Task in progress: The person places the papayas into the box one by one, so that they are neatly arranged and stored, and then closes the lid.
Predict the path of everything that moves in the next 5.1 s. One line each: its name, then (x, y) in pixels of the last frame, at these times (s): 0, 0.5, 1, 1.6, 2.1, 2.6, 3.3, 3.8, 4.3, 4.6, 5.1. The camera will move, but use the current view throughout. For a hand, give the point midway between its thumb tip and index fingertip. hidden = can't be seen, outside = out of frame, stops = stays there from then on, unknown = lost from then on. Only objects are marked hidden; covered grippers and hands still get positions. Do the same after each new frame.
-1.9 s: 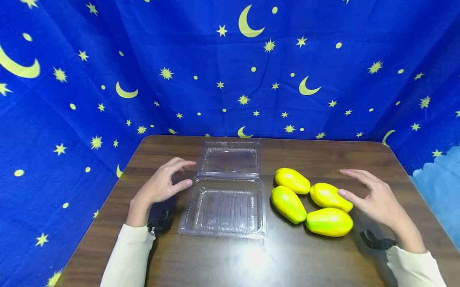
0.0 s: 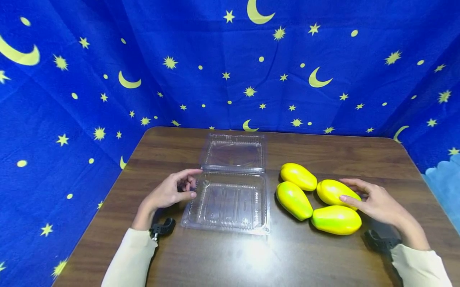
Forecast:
yellow papaya: (338, 195) (340, 190) (345, 182) (337, 176) (311, 167) (270, 163) (225, 178) (221, 192) (216, 202) (214, 205) (212, 207)
right hand: (339, 188) (342, 185) (347, 180) (340, 174) (313, 164) (270, 160) (224, 175) (218, 189) (213, 199) (211, 202) (208, 205)

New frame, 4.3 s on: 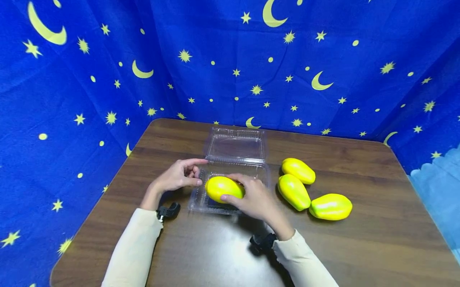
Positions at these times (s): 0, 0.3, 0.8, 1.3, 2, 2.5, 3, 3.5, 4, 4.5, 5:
right hand: (222, 187) (220, 189) (217, 193) (216, 194) (217, 193) (223, 188) (248, 177) (283, 172) (314, 178) (322, 190) (324, 194)

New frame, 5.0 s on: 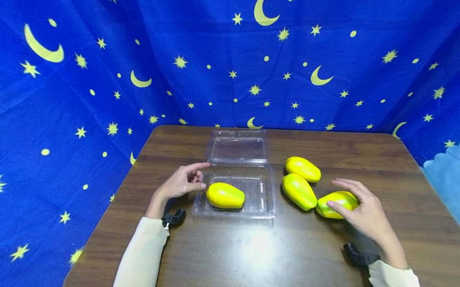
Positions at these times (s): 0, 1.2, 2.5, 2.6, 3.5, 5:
yellow papaya with green streak: (338, 205) (340, 205) (340, 205) (339, 202) (323, 181) (264, 168)
right hand: (329, 193) (331, 202) (337, 202) (337, 199) (320, 178) (261, 164)

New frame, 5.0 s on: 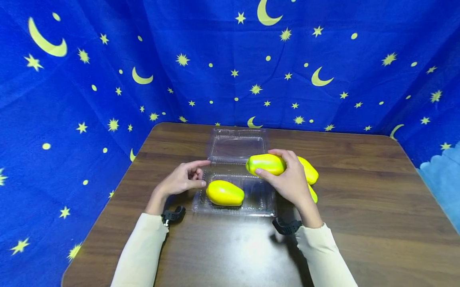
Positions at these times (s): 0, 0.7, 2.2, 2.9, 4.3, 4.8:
yellow papaya with green streak: (266, 166) (242, 168) (225, 174) stops
right hand: (261, 162) (238, 164) (220, 170) (218, 173) (223, 166) (224, 164)

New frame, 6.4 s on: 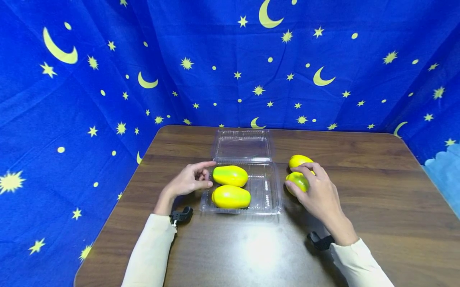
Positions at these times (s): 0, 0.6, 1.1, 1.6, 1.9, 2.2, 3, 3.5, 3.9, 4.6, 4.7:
right hand: (288, 178) (299, 186) (302, 188) (302, 190) (302, 190) (302, 190) (303, 190) (303, 192) (303, 192) (304, 188) (305, 187)

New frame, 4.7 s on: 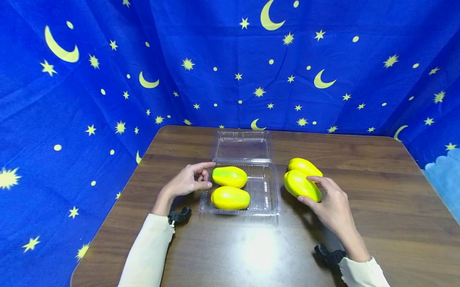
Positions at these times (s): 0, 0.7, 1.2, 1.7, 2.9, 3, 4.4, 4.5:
yellow-green papaya: (302, 186) (291, 173) (279, 166) (270, 164) (256, 170) stops
right hand: (304, 189) (293, 176) (282, 168) (272, 166) (258, 172) stops

